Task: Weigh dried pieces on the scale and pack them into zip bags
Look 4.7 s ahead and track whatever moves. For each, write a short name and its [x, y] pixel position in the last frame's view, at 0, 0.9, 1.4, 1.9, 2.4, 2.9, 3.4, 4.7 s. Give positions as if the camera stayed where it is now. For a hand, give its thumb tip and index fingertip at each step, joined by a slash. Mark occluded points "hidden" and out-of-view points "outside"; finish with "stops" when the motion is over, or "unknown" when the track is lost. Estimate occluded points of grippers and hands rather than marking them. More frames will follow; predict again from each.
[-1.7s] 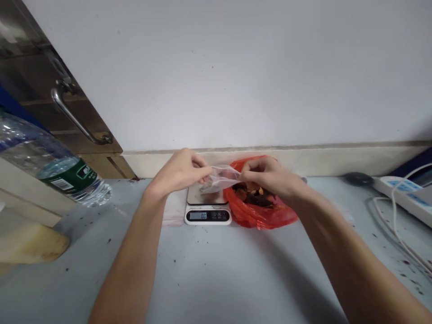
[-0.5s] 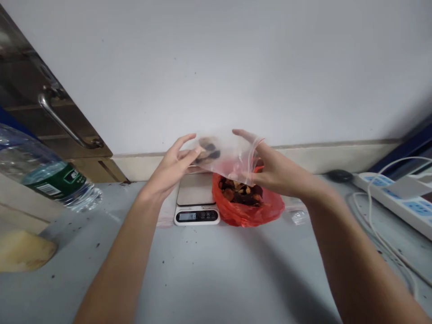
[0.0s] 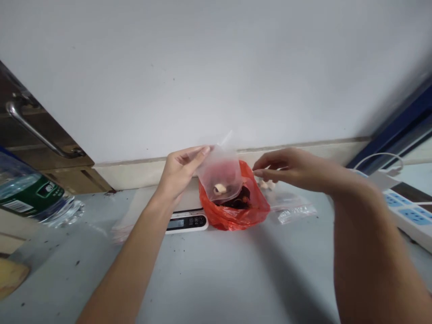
clear zip bag: [219, 171] [152, 172] [124, 214] [133, 217] [130, 215] stops
clear zip bag: [271, 189] [271, 189] [271, 189] [271, 189] [271, 189] [271, 189] [266, 158] [197, 196]
left hand: [218, 147]/[214, 148] [155, 158]/[153, 159] [131, 201]/[121, 209] [158, 215]/[164, 194] [170, 192]/[176, 177] [234, 193]/[238, 191] [226, 173]/[227, 163] [209, 196]/[198, 208]
right hand: [250, 177]/[252, 178] [197, 165]/[210, 167] [128, 234]/[134, 233] [139, 250]/[137, 247] [196, 186]/[198, 191] [262, 183]/[267, 183] [262, 153]/[270, 164] [194, 185]/[217, 194]

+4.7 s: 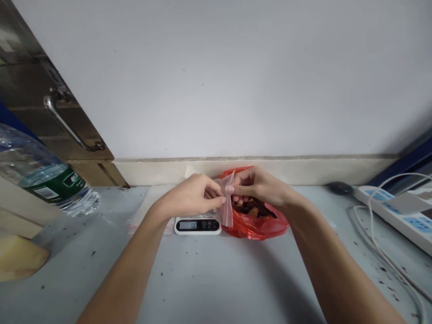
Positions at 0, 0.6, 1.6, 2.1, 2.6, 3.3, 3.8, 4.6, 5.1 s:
clear zip bag: [223, 200] [221, 199] [210, 195] [217, 194] [236, 172] [238, 147] [149, 175] [147, 215] [158, 212]
left hand: [229, 201]/[217, 212] [227, 195]/[222, 214] [205, 195]/[205, 204] [219, 178]/[217, 189] [221, 156]/[215, 152] [211, 132]/[214, 131] [144, 174]/[143, 178] [164, 209]/[175, 196] [198, 185]/[207, 177]
right hand: [220, 189]/[238, 199] [218, 191]/[232, 201] [230, 190]/[245, 196] [224, 201]/[220, 195] [269, 203]/[288, 214] [250, 177]/[250, 171] [176, 178]/[174, 182] [151, 254]/[139, 251] [246, 180]/[241, 183]

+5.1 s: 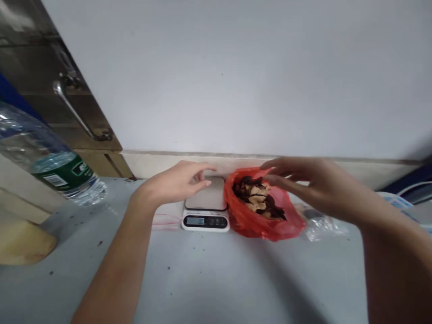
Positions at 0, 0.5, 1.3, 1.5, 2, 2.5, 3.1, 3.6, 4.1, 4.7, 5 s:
clear zip bag: [323, 224] [315, 217] [252, 183] [237, 174] [214, 184] [223, 188] [224, 193] [225, 192] [228, 175] [248, 164] [254, 167]
left hand: [210, 180]/[218, 173] [269, 210]/[264, 213] [251, 162]/[244, 161] [231, 152]/[216, 152] [202, 163]/[197, 148] [237, 190]/[230, 190] [226, 196]/[232, 204] [224, 198]/[230, 202] [220, 175]/[223, 177] [221, 162]/[214, 148] [231, 154]/[220, 141]
right hand: [263, 178]/[256, 180] [299, 210]/[298, 187] [262, 176]/[255, 146] [255, 169]/[254, 170] [230, 197]/[238, 202] [226, 187]/[234, 192] [231, 190]/[233, 199] [233, 193]/[238, 199] [239, 176]/[235, 181] [254, 180]/[255, 140] [288, 197]/[268, 185]

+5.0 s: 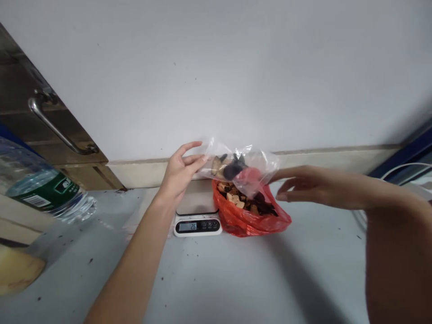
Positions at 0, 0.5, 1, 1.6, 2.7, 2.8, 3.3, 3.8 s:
clear zip bag: [236, 168] [248, 166] [253, 162] [252, 162] [224, 153] [215, 157] [137, 181] [138, 220]
left hand: [214, 158]/[203, 145] [233, 148]/[226, 142] [235, 167]/[233, 167] [232, 161]/[230, 161] [204, 138]/[188, 144] [193, 142]/[177, 140] [138, 183]/[135, 185] [159, 207]/[167, 197]
right hand: [271, 196]/[255, 184] [261, 178]/[262, 179] [260, 175]/[259, 177] [261, 156]/[268, 162] [230, 180]/[239, 176] [229, 173]/[241, 174] [163, 181]/[161, 185] [148, 241]/[147, 247]

